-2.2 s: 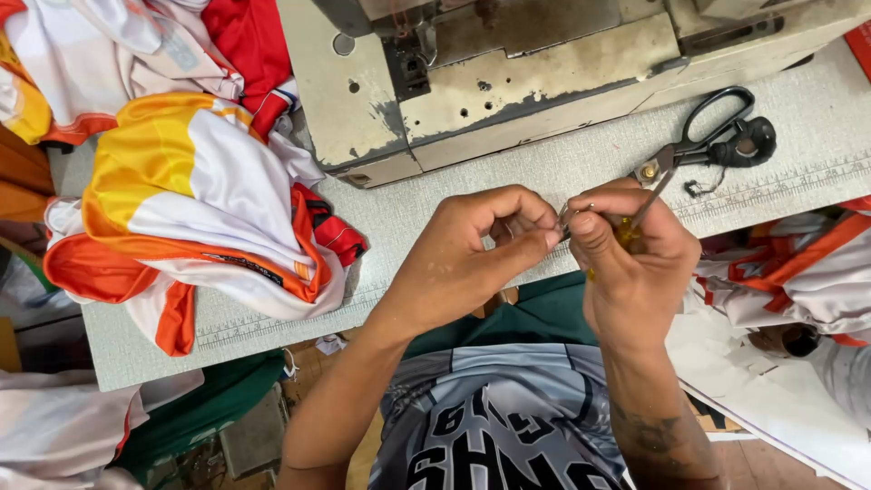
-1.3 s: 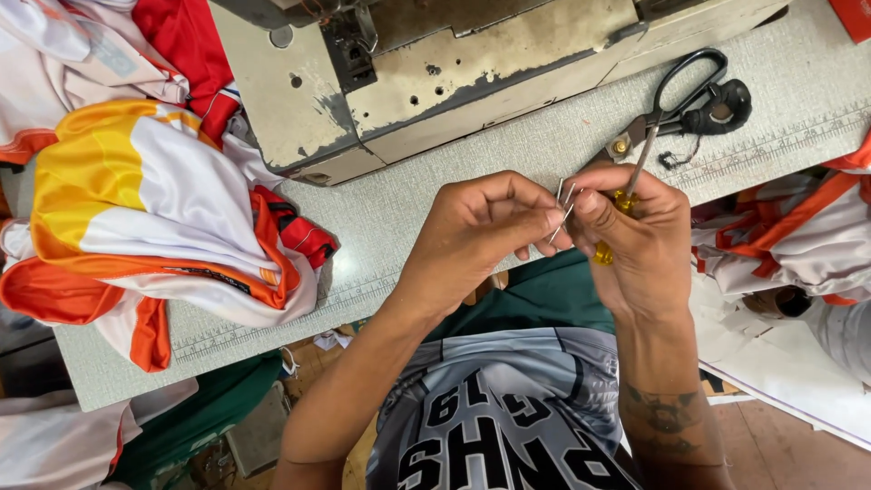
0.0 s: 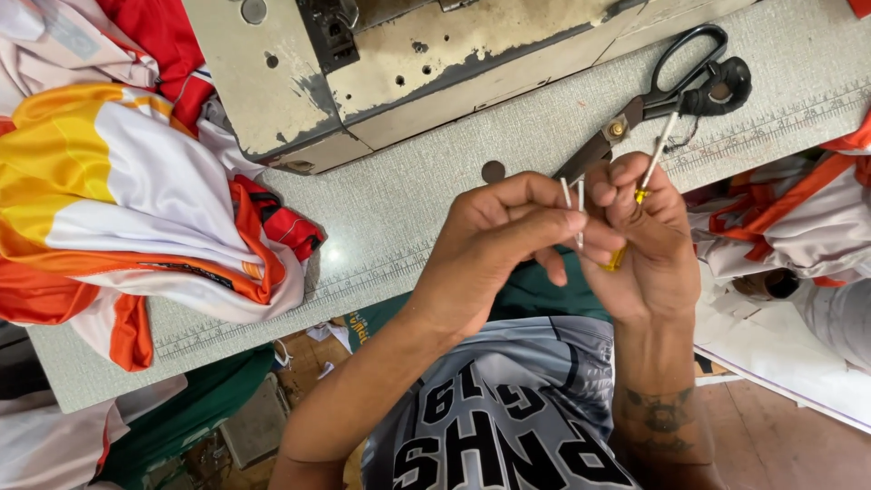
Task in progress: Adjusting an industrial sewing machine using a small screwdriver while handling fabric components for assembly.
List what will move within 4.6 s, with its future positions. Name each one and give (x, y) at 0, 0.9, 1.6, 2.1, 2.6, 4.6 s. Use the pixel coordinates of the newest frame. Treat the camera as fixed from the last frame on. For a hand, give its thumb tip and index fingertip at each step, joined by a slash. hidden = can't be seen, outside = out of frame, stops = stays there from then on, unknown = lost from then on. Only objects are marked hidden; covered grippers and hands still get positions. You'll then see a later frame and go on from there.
small yellow-handled screwdriver: (641, 195) (640, 199) (650, 199) (695, 192) (767, 235) hidden
thin silver sewing needles: (574, 211) (598, 227) (592, 222) (603, 233) hidden hidden
left hand: (580, 223)/(575, 223) (603, 242)/(596, 243) (594, 230)/(594, 239) (611, 238)/(595, 246) (685, 241)/(682, 258) unknown
right hand: (615, 196)/(621, 185) (621, 209)/(625, 206) (618, 209)/(622, 198) (623, 220)/(632, 189) (701, 243)/(691, 224) outside

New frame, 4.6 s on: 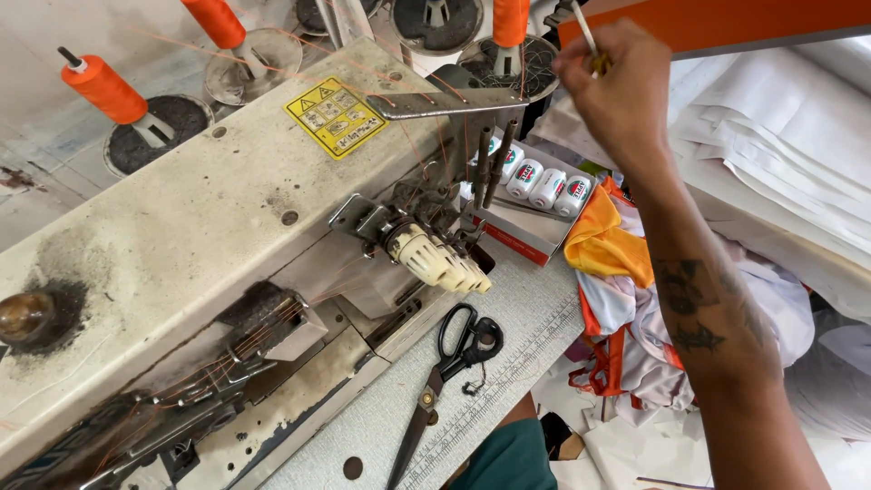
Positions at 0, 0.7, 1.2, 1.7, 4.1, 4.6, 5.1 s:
small yellow-handled screwdriver: (596, 57) (574, 92) (687, 327) outside (511, 72) (573, 134) (686, 247)
right hand: (559, 65)/(561, 67) (555, 100)/(556, 102) (601, 325)/(614, 306) outside (490, 98)/(502, 86) (513, 107)/(525, 95) (641, 260)/(651, 281)

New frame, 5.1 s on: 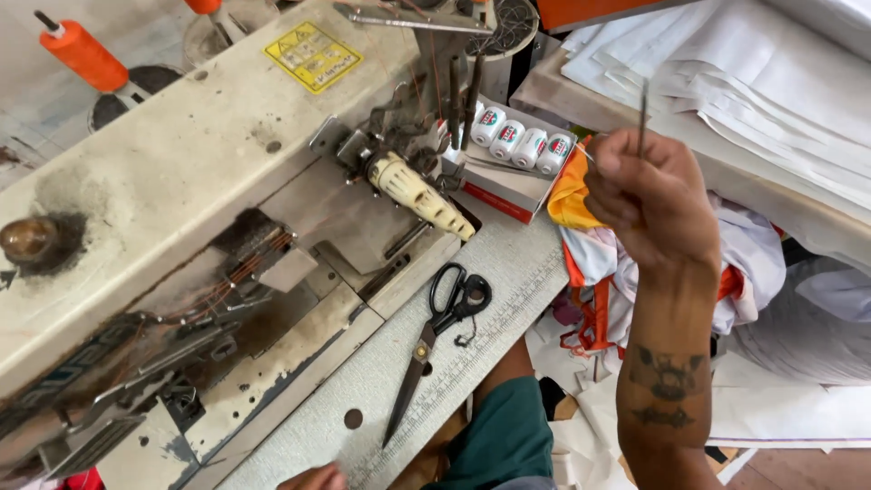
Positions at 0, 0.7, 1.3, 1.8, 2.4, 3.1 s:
small yellow-handled screwdriver: (640, 150) (495, 378) (458, 411) outside outside outside
thin silver sewing needles: hidden (447, 393) (389, 408) (358, 444) (348, 460) (346, 452)
left hand: (342, 476)/(338, 462) (433, 427)/(431, 404) (377, 428)/(389, 413) (339, 436)/(352, 418) (338, 457)/(355, 421) (345, 446)/(356, 419)
right hand: (601, 167)/(611, 187) (468, 392)/(474, 395) (416, 425)/(421, 415) (352, 446)/(371, 432) (336, 465)/(356, 465) (330, 459)/(347, 458)

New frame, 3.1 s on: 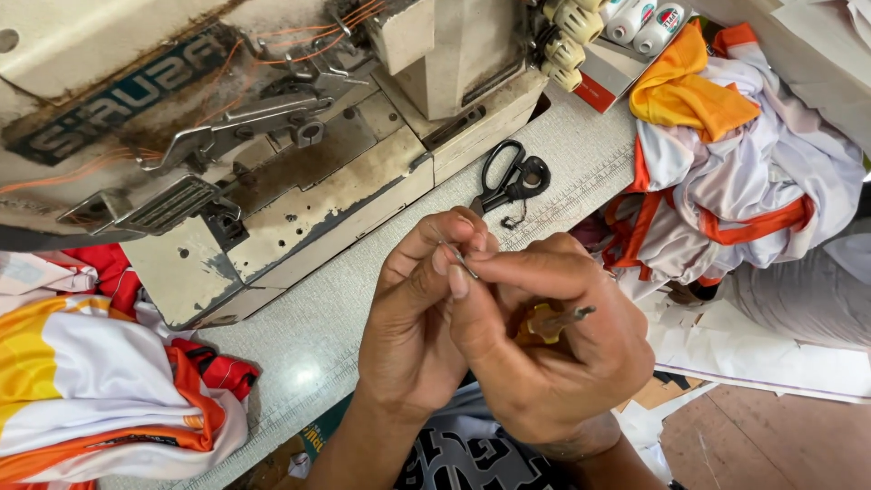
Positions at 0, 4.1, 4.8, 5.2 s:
small yellow-handled screwdriver: (551, 323) hidden outside outside
thin silver sewing needles: (460, 261) hidden (773, 156) (805, 161)
left hand: (453, 258)/(463, 235) (409, 339)/(408, 323) (782, 184)/(794, 161) (801, 186)/(809, 160)
right hand: (448, 261)/(474, 260) outside (825, 195)/(777, 224) (830, 200)/(789, 224)

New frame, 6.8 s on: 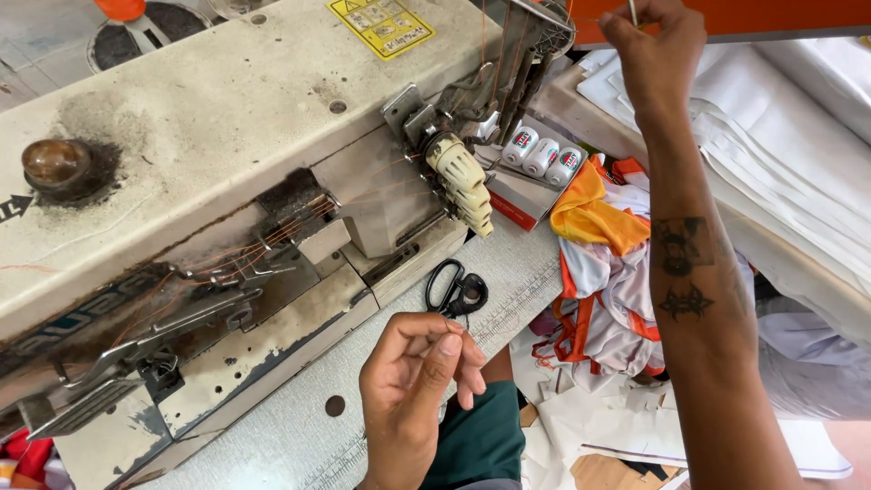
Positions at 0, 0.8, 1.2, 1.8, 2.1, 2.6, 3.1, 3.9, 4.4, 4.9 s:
small yellow-handled screwdriver: (634, 19) (686, 432) (677, 468) (666, 443) (652, 431) (636, 417) (596, 347) (673, 71) (636, 413) (620, 416)
thin silver sewing needles: (464, 324) (590, 346) (580, 357) (591, 380) (585, 372) (578, 361) hidden hidden (549, 358) (553, 377)
left hand: (452, 341)/(459, 339) (588, 381)/(595, 368) (579, 384)/(582, 374) (587, 395)/(590, 383) (579, 381)/(579, 368) (573, 375)/(572, 357) (505, 353)/(516, 345) (434, 350)/(437, 352) (520, 368)/(511, 357) (547, 392)/(546, 384)
right hand: (602, 17)/(606, 25) (606, 351)/(627, 361) (592, 355)/(620, 382) (598, 378)/(613, 379) (585, 373)/(593, 374) (579, 366)/(583, 370) (546, 325)/(565, 312) (630, 61)/(628, 65) (588, 378)/(583, 376) (578, 388)/(569, 382)

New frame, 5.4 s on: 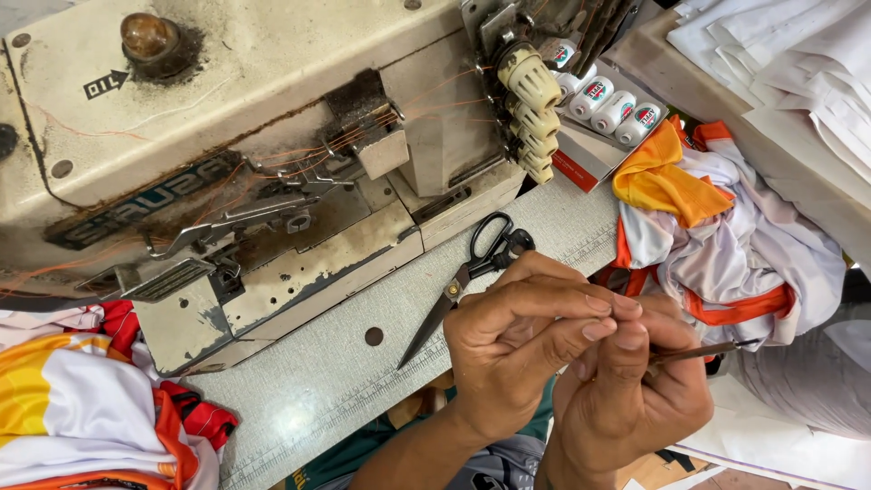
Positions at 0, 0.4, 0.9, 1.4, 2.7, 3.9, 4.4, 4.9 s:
small yellow-handled screwdriver: (670, 357) (669, 355) (663, 346) (650, 340) (556, 327) (570, 325) (572, 324) (578, 323)
thin silver sewing needles: (612, 312) (616, 319) (617, 324) (617, 327) (496, 263) (518, 282) (540, 308) (545, 311)
left hand: (605, 327)/(600, 308) (607, 332)/(607, 317) (603, 335)/(604, 314) (604, 334)/(607, 319) (487, 269)/(492, 264) (510, 297)/(504, 286) (528, 314)/(521, 303) (531, 317)/(528, 303)
right hand: (634, 323)/(614, 322) (639, 325)/(611, 322) (643, 324)/(607, 327) (631, 320)/(603, 344) (495, 284)/(520, 293) (512, 302)/(512, 305) (533, 309)/(525, 318) (556, 314)/(542, 329)

